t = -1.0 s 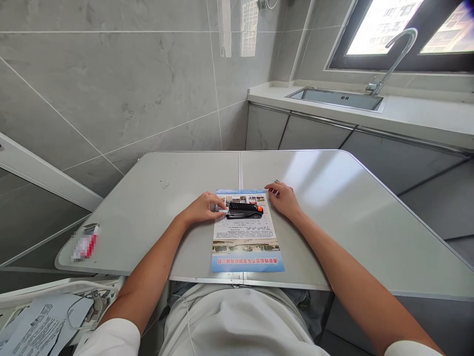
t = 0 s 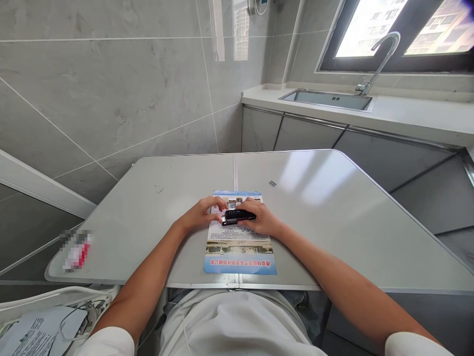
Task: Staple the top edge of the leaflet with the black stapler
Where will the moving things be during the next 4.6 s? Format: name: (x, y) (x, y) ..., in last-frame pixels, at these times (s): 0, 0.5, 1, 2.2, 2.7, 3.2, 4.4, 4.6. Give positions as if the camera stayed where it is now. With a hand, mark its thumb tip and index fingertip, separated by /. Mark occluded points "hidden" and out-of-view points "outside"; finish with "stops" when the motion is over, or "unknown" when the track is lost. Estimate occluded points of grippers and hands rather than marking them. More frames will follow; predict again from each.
black stapler with orange end: (240, 216) (242, 211) (277, 188) (267, 192) (266, 192) (265, 193) (272, 184) (247, 195)
left hand: (225, 220)/(224, 211) (229, 217)/(231, 200) (225, 213)/(226, 198) (226, 214)/(227, 199) (226, 215)/(227, 199) (226, 215)/(228, 199) (225, 214)/(227, 199) (222, 204)/(225, 197)
right hand: (238, 222)/(235, 213) (241, 217)/(238, 207) (274, 191)/(274, 184) (268, 192)/(260, 185) (267, 193)/(260, 185) (268, 193)/(260, 186) (278, 189)/(273, 180) (252, 200)/(247, 191)

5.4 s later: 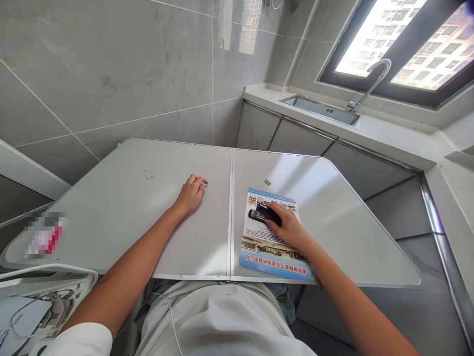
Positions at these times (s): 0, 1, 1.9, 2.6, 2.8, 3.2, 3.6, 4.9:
black stapler with orange end: (267, 215) (188, 200) stops
blue and white printed leaflet: (273, 230) (276, 238) (242, 241) (202, 217) (197, 215) (194, 213) (193, 212) (219, 217)
left hand: (203, 184)/(208, 185) (204, 189)/(210, 192) (215, 200)/(216, 201) (188, 184)/(189, 182) (184, 182)/(184, 179) (183, 182)/(185, 180) (183, 182)/(185, 178) (180, 180)/(182, 175)
right hand: (267, 219)/(262, 207) (257, 206)/(248, 194) (228, 202)/(223, 194) (201, 188)/(200, 182) (197, 184)/(198, 178) (198, 182)/(198, 174) (204, 179)/(200, 174) (243, 206)/(234, 204)

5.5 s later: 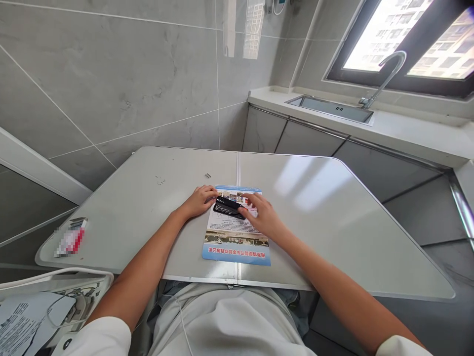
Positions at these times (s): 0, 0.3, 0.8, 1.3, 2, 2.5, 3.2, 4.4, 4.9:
black stapler with orange end: (230, 208) (234, 206) (238, 205) (238, 203) (242, 201) (241, 197) (237, 202) (240, 206) (240, 206)
small strip of staples: (207, 175) (207, 175) (207, 175) (207, 175) (207, 175) (207, 175) (207, 175) (281, 182) (279, 180)
left hand: (214, 199)/(221, 198) (215, 200)/(221, 199) (216, 200)/(220, 200) (222, 212)/(222, 206) (222, 205)/(224, 190) (214, 193)/(219, 190) (228, 195)/(233, 188) (205, 184)/(210, 185) (215, 184)/(220, 185)
right hand: (243, 208)/(241, 198) (238, 210)/(234, 201) (249, 203)/(249, 204) (251, 201)/(257, 210) (243, 206)/(237, 200) (248, 205)/(239, 199) (237, 206)/(231, 194) (281, 178)/(282, 180) (281, 176)/(284, 176)

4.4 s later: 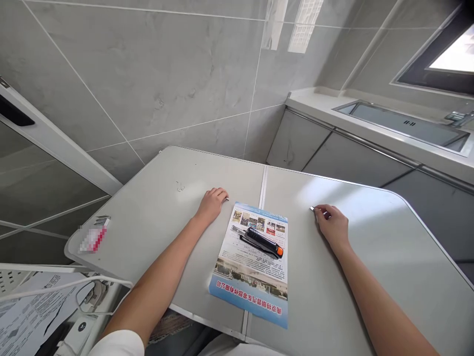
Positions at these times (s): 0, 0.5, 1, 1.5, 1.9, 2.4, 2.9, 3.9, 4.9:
black stapler with orange end: (261, 243) (261, 243) (261, 243) (258, 238) (259, 238) (261, 238) (271, 242) (314, 220) (298, 221)
left hand: (224, 198)/(229, 199) (236, 205)/(241, 205) (242, 224)/(244, 225) (243, 233)/(245, 231) (245, 234)/(246, 233) (245, 236)/(248, 232) (241, 236)/(242, 233) (246, 238)/(251, 215) (244, 239)/(250, 217)
right hand: (315, 207)/(315, 209) (315, 204)/(318, 204) (296, 213)/(294, 210) (258, 242)/(256, 233) (258, 242)/(257, 236) (259, 242)/(258, 233) (265, 245)/(266, 236) (306, 221)/(310, 214) (297, 221)/(292, 209)

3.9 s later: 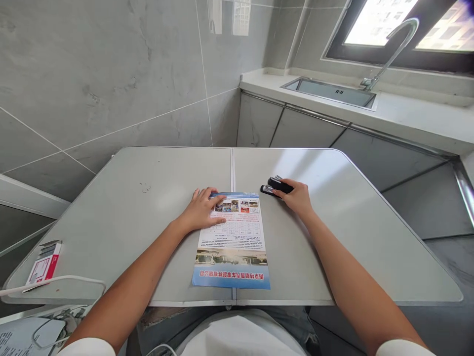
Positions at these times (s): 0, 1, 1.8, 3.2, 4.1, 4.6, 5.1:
black stapler with orange end: (278, 187) (263, 192) (260, 195) (236, 211) (222, 236) (268, 234) (181, 234)
blue and white printed leaflet: (233, 236) (233, 236) (233, 236) (233, 236) (232, 239) (281, 234) (282, 234)
left hand: (224, 220)/(225, 199) (222, 222)/(224, 200) (222, 222)/(225, 200) (213, 198)/(217, 191) (192, 190)/(199, 187) stops
right hand: (273, 189)/(276, 183) (265, 192)/(259, 183) (264, 192)/(257, 185) (239, 214)/(243, 210) (229, 238)/(227, 233) (277, 232)/(277, 226) (277, 187)/(277, 185)

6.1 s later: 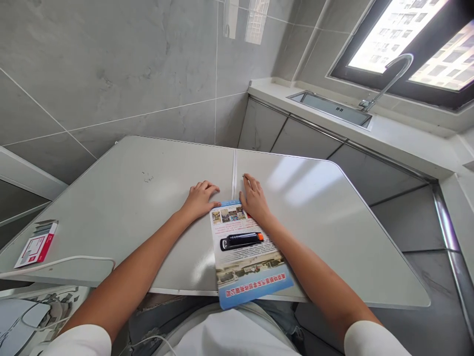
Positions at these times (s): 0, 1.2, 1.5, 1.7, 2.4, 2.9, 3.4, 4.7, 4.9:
black stapler with orange end: (241, 240) (241, 240) (241, 240) (241, 240) (241, 240) (241, 240) (241, 240) (233, 209) (233, 209)
blue and white printed leaflet: (246, 250) (218, 235) (203, 223) (204, 224) (202, 224) (211, 226) (238, 224) stops
left hand: (219, 203)/(220, 192) (205, 197)/(203, 196) (193, 190)/(192, 186) (192, 188)/(193, 184) (195, 185)/(195, 187) (195, 183)/(197, 181) (212, 200)/(217, 202) (218, 215)/(217, 209) (218, 216)/(214, 209)
right hand: (242, 193)/(240, 177) (232, 197)/(232, 198) (222, 191)/(220, 182) (227, 205)/(221, 198) (229, 217)/(229, 206) (237, 218)/(230, 218) (261, 217)/(257, 215) (243, 217)/(245, 209) (242, 216)/(245, 209)

